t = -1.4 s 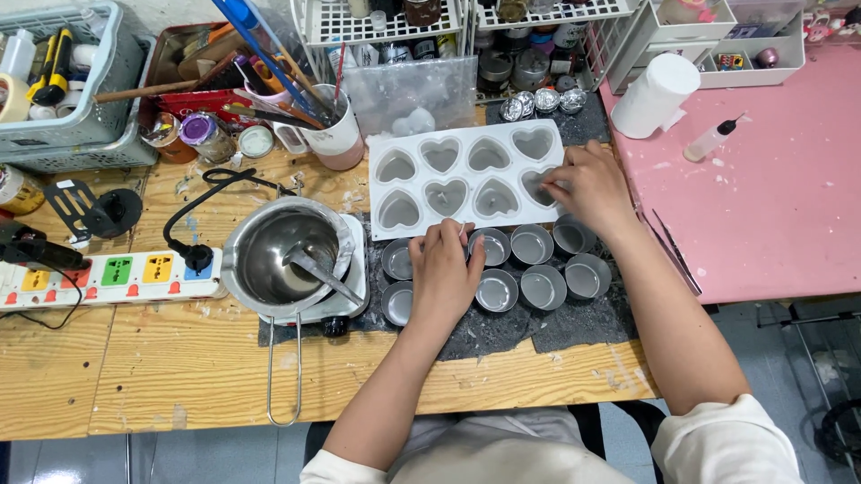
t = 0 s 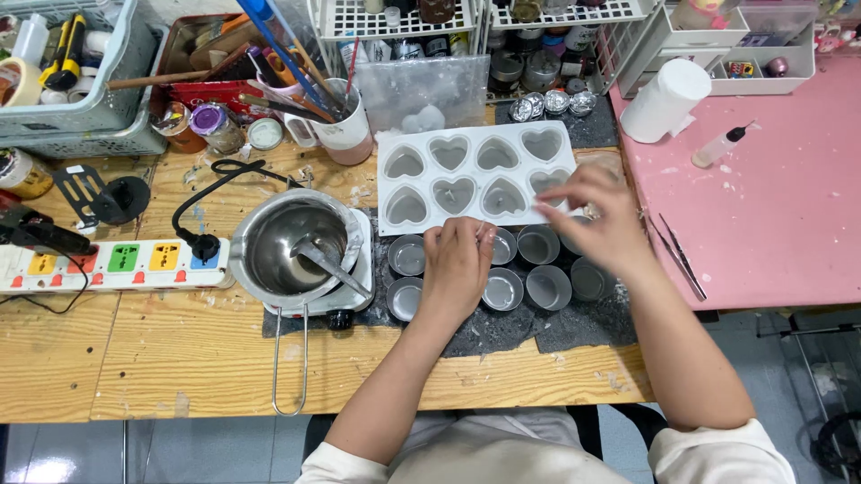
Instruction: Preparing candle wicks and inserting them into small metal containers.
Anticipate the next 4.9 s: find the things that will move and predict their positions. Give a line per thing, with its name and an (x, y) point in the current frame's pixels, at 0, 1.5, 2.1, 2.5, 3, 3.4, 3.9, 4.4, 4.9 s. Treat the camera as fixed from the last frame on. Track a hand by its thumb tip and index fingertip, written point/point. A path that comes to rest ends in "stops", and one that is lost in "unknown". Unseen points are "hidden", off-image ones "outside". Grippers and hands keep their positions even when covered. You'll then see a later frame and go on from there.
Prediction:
short candle wick with metal tab: (482, 231) (498, 232) (443, 222) (415, 212) (394, 206) (398, 206) stops
left hand: (495, 235)/(483, 231) (494, 243)/(491, 230) (467, 258)/(448, 223) (464, 260)/(448, 231) (465, 255)/(432, 230) (464, 255)/(431, 231) (466, 255)/(432, 232) (466, 256)/(432, 231) (471, 258)/(443, 225)
right hand: (543, 207)/(545, 196) (514, 235)/(513, 225) (462, 216)/(460, 208) (425, 212)/(425, 197) (399, 207)/(399, 197) (402, 205)/(404, 197) (402, 205)/(402, 198) (401, 206)/(403, 199) (517, 190)/(516, 170)

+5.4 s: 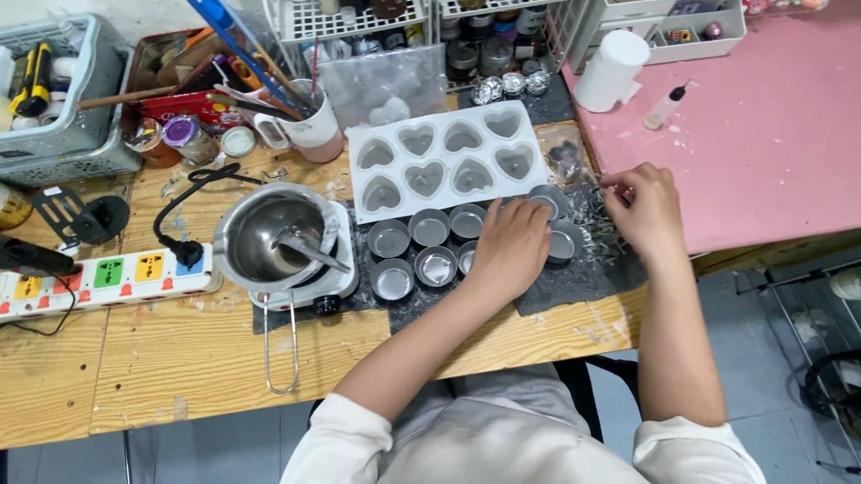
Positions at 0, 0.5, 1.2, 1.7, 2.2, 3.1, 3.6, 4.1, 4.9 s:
short candle wick with metal tab: hidden hidden hidden (603, 194) (597, 197) (576, 214) (539, 236) stops
left hand: (547, 233)/(546, 211) (571, 203)/(579, 187) (581, 201)/(570, 181) (581, 200)/(577, 185) (599, 210)/(597, 196) (554, 229)/(561, 224) (529, 235)/(534, 235) (537, 238)/(540, 240) (521, 252)/(535, 235)
right hand: (604, 193)/(603, 184) (584, 219)/(587, 207) (596, 217)/(598, 209) (608, 196)/(610, 197) (610, 194)/(605, 193) (602, 208)/(602, 206) (546, 242)/(552, 234) (565, 233)/(571, 230) (547, 244)/(549, 229)

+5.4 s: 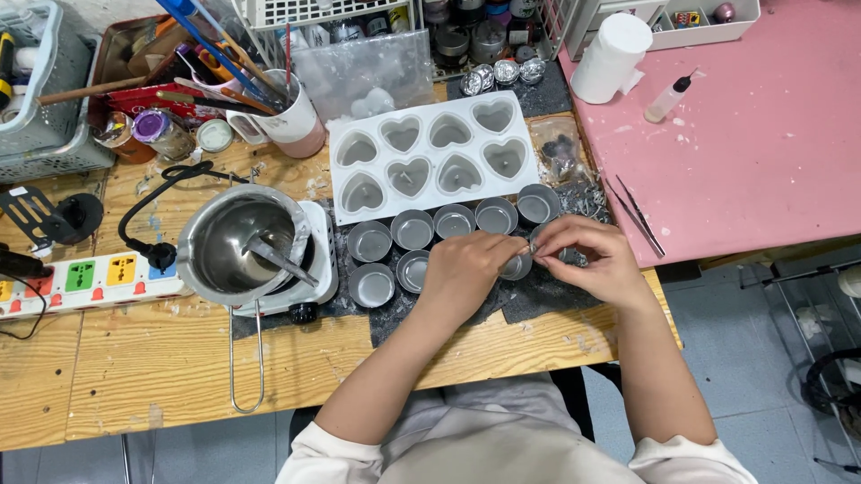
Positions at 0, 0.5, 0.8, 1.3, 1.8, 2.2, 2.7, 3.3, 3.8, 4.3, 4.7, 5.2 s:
short candle wick with metal tab: (531, 249) (522, 269) (526, 267) (538, 254) (529, 242) (521, 251) (512, 252) (504, 253) (499, 254) stops
left hand: (507, 259)/(519, 244) (506, 267)/(513, 261) (508, 273)/(516, 263) (529, 263)/(542, 239) (522, 255)/(519, 245) (517, 263)/(517, 250) (508, 270)/(509, 241) (500, 267)/(501, 234) (494, 277)/(492, 229) (493, 281)/(488, 228) stops
right hand: (544, 261)/(543, 251) (532, 277)/(534, 262) (537, 274)/(542, 261) (549, 258)/(548, 247) (538, 251)/(538, 233) (534, 256)/(533, 239) (526, 257)/(524, 245) (520, 259)/(515, 246) (513, 259)/(506, 248) (507, 262)/(501, 250) stops

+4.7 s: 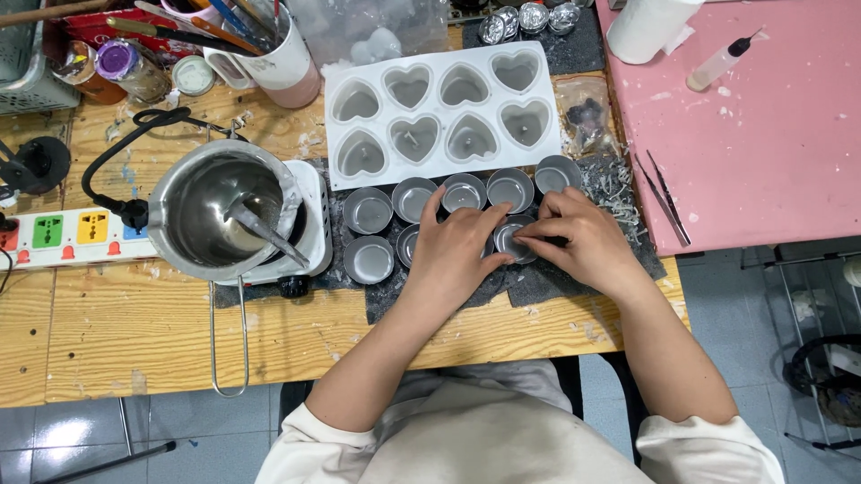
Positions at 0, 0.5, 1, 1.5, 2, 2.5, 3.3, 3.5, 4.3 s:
metal tweezers: (665, 199) (665, 199) (665, 199) (666, 198) (693, 205) (613, 213) (702, 201) (692, 210) (680, 205)
short candle wick with metal tab: hidden hidden hidden (572, 228) (572, 228) (572, 230) (632, 206) hidden hidden
left hand: (509, 265)/(507, 207) (508, 264)/(505, 210) (508, 266)/(509, 208) (545, 266)/(542, 228) (565, 296)/(567, 249) (566, 300)/(568, 251) (561, 294)/(566, 249) (560, 293)/(565, 247) (568, 279)/(574, 240)
right hand: (525, 247)/(520, 234) (524, 247)/(520, 236) (548, 227)/(540, 214) (666, 220)/(691, 206) (679, 206)/(684, 201) (613, 208)/(623, 194) (713, 186)/(716, 180) (687, 204)/(697, 195) (678, 220)/(695, 219)

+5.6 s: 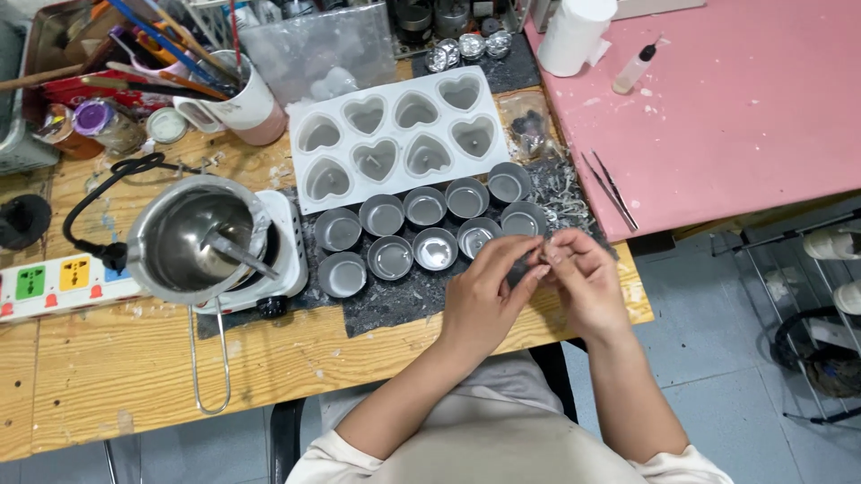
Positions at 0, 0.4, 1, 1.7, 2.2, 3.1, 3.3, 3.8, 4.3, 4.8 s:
short candle wick with metal tab: (545, 255) (500, 263) (479, 268) (474, 195) (461, 198) stops
short candle wick with metal tab: hidden hidden hidden hidden hidden hidden hidden hidden (575, 220) (565, 258)
left hand: (544, 273)/(537, 239) (491, 275)/(489, 255) (471, 282)/(469, 261) (444, 241)/(433, 202) (439, 233)/(439, 208) (440, 237)/(443, 213) (438, 236)/(443, 211) (542, 292)/(546, 266) (569, 276)/(561, 252) (557, 275)/(562, 245)
right hand: (556, 251)/(550, 245) (515, 259)/(511, 255) (492, 270)/(494, 263) (487, 201)/(485, 186) (466, 203)/(468, 193) (465, 202)/(465, 191) (505, 168)/(503, 159) (586, 233)/(584, 219) (579, 225)/(582, 217) (585, 254)/(581, 251)

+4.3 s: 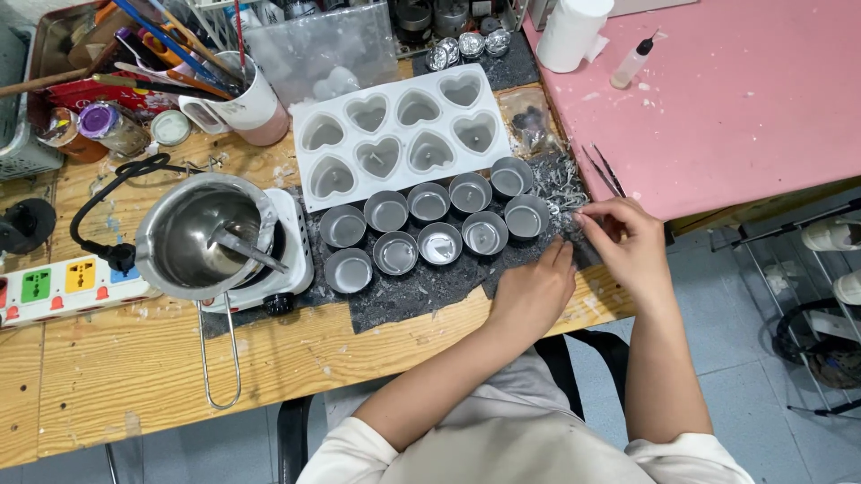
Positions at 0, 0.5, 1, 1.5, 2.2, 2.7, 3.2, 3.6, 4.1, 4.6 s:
short candle wick with metal tab: (576, 215) (568, 251) (547, 243) (541, 214) (530, 190) (508, 169) (501, 171) (502, 173) (507, 179) (507, 179)
left hand: (571, 271)/(563, 247) (561, 267)/(566, 238) (541, 256)/(543, 235) (535, 231)/(533, 206) (531, 212)/(524, 183) (486, 206)/(490, 175) (485, 211)/(485, 184) (486, 210)/(486, 182) (484, 210)/(485, 178) (568, 281)/(563, 250)
right hand: (580, 220)/(583, 212) (587, 248)/(584, 245) (566, 251)/(566, 240) (562, 217)/(559, 204) (547, 191)/(543, 179) (518, 171)/(519, 163) (508, 176)/(510, 167) (509, 177)/(511, 168) (539, 147)/(542, 137) (585, 242)/(579, 226)

